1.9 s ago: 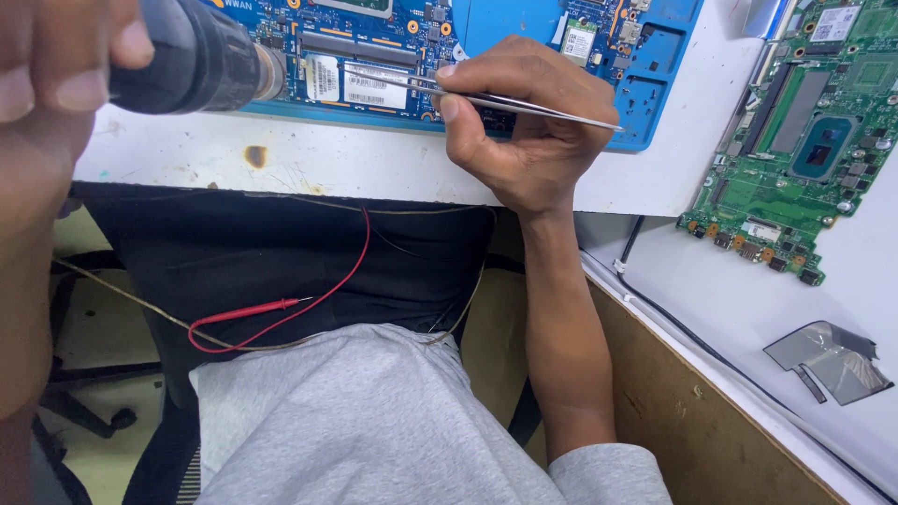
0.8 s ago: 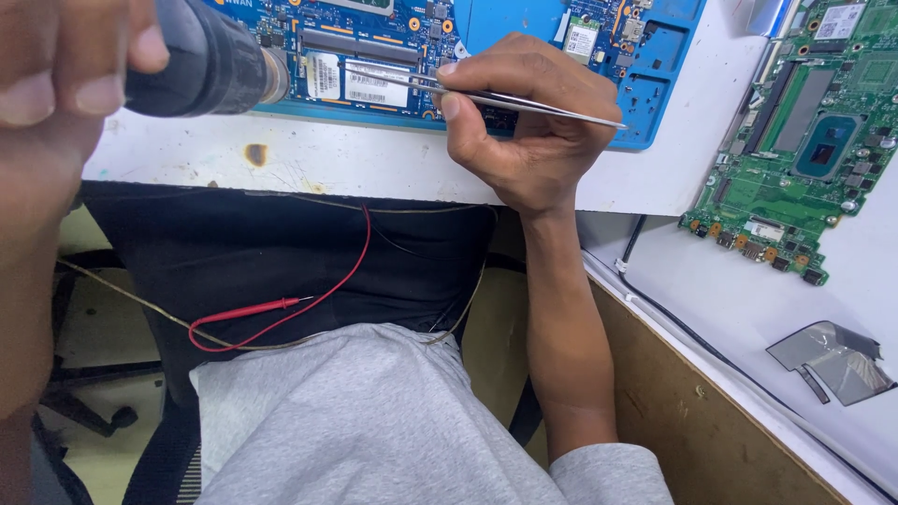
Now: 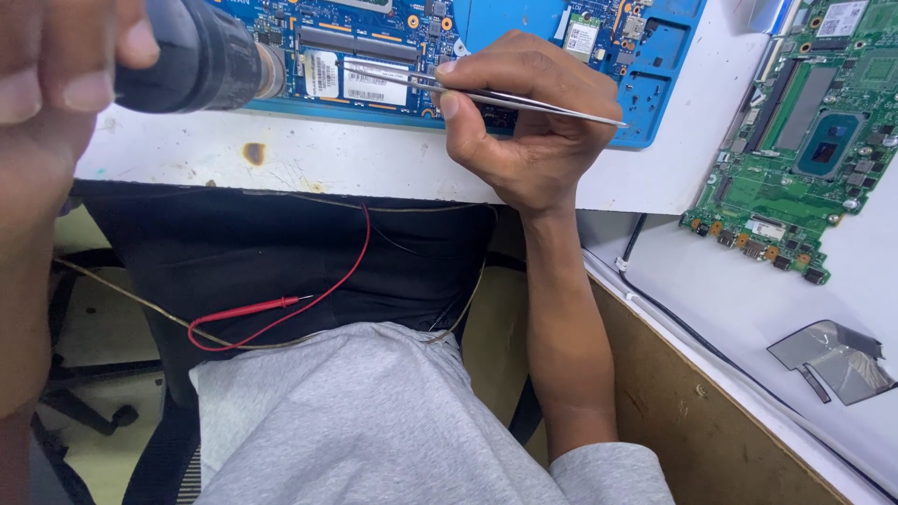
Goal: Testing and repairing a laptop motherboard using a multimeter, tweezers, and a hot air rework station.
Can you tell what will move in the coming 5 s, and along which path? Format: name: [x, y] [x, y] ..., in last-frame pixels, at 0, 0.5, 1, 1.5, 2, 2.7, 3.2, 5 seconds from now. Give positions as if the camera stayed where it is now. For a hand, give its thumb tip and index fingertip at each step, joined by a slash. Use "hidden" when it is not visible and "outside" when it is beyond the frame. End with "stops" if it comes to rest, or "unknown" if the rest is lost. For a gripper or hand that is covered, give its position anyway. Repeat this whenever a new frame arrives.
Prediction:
black hot air gun: [189, 58] [182, 59] [188, 63] [202, 68] [199, 65] [204, 68] stops
metal tweezers: [485, 94] [473, 98] [442, 113] [425, 106] [419, 107] [418, 105] [431, 102] [456, 95]
left hand: [77, 62]/[55, 92] [84, 52]/[88, 90] [89, 90]/[94, 101] [82, 99]/[124, 93] [78, 114]/[105, 97] unknown
right hand: [447, 86]/[448, 73] [440, 88]/[441, 79] [399, 100]/[402, 90] [389, 94]/[386, 87] [380, 98]/[378, 86] [382, 95]/[380, 83] [394, 91]/[390, 81] [423, 93]/[422, 80]

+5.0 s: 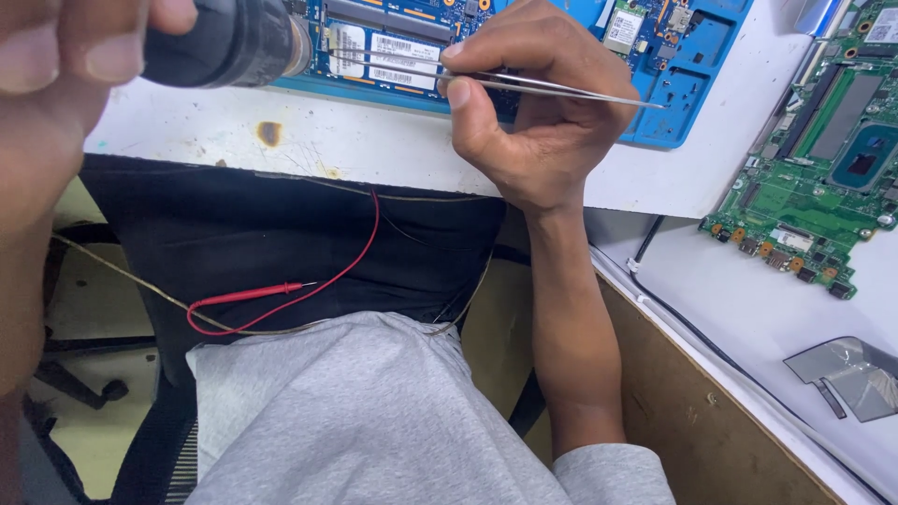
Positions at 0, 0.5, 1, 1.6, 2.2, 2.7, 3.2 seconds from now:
black hot air gun: [219, 38] [217, 37] [214, 35] [216, 33] [215, 26] [211, 9] [202, 7]

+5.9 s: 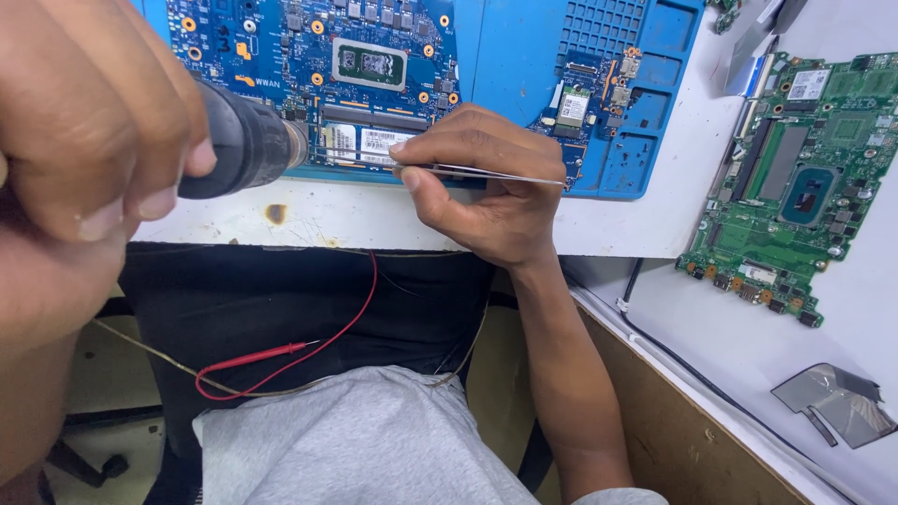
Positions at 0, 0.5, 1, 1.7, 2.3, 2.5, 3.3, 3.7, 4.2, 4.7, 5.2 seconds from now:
right hand: [406, 166]/[401, 155] [399, 159]/[396, 146] [390, 160]/[387, 147] [391, 159]/[388, 146] [389, 162]/[386, 149] [389, 161]/[385, 148] [386, 157]/[384, 146] [386, 157]/[386, 141] [390, 159]/[386, 146] stops

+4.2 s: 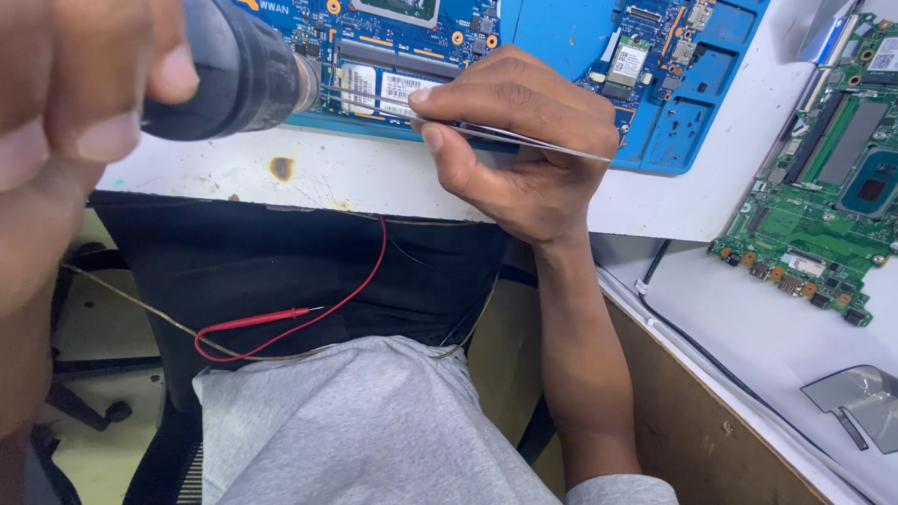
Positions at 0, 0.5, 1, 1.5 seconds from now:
left hand: [68, 106]/[95, 135] [59, 116]/[92, 138] [65, 110]/[99, 133] [64, 121]/[53, 155]

